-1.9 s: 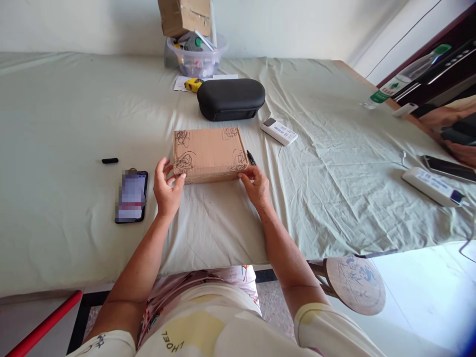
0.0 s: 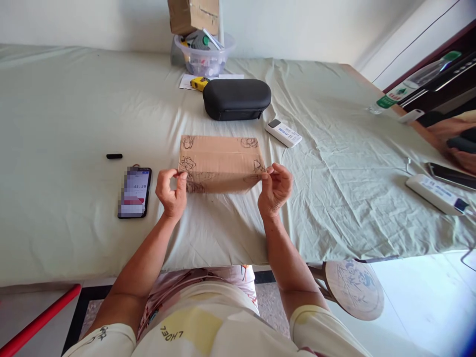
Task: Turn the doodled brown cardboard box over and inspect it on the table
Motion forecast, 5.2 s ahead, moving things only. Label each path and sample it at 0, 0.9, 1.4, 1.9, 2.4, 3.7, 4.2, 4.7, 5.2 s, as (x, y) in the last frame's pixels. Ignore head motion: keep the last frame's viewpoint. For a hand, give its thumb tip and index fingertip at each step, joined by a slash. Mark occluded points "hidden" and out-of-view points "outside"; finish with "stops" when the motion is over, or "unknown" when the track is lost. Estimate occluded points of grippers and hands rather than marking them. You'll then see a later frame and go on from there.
doodled brown cardboard box: (222, 164) (217, 153) (215, 153) (215, 151) (215, 154) (207, 152) (211, 153) (208, 153) (216, 154)
left hand: (183, 173)/(178, 174) (188, 178)/(185, 179) (189, 177)/(182, 179) (198, 179)/(180, 165) (212, 182)/(174, 162) (212, 188)/(212, 170) (203, 183)/(211, 173) (195, 178)/(196, 169) (208, 189)/(211, 184)
right hand: (263, 173)/(268, 163) (241, 178)/(244, 175) (239, 179)/(242, 176) (229, 181)/(242, 165) (223, 181)/(251, 158) (221, 193)/(214, 181) (246, 174)/(244, 163) (225, 190)/(219, 178) (235, 181)/(234, 164)

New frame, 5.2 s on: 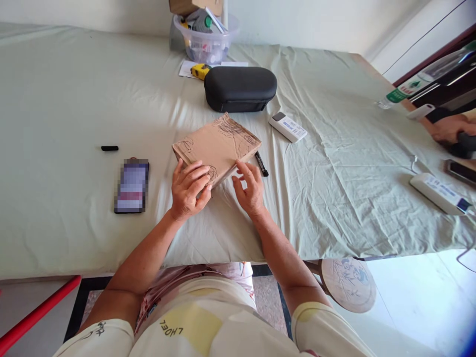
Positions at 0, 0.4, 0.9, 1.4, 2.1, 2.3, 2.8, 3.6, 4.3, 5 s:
left hand: (209, 185)/(211, 179) (208, 183)/(210, 179) (190, 174)/(196, 175) (191, 171)/(186, 162) (203, 174)/(181, 162) (213, 176)/(181, 164) (198, 170)/(171, 157) (179, 163)/(176, 158) (188, 172)/(181, 169) (206, 173)/(171, 154)
right hand: (236, 177)/(236, 159) (217, 190)/(209, 178) (252, 169)/(256, 150) (244, 173)/(247, 158) (231, 174)/(266, 151) (223, 173)/(260, 151) (244, 169)/(258, 151) (252, 164)/(252, 162) (232, 174)/(241, 171) (222, 172)/(243, 157)

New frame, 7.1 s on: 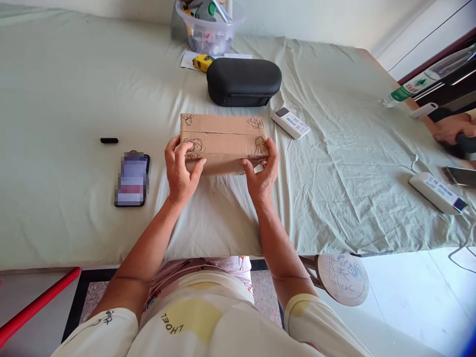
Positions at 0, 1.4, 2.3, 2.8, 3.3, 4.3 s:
black marker pen: hidden hidden (296, 144) (221, 183) (226, 180) (285, 155)
left hand: (205, 161)/(191, 144) (194, 158)/(190, 143) (191, 157)/(196, 143) (199, 158)/(196, 143) (204, 162)/(194, 142) (197, 165)/(176, 136)
right hand: (243, 159)/(267, 136) (267, 154)/(268, 145) (261, 165)/(290, 145) (216, 193)/(218, 192) (223, 187)/(222, 187) (278, 156)/(280, 147)

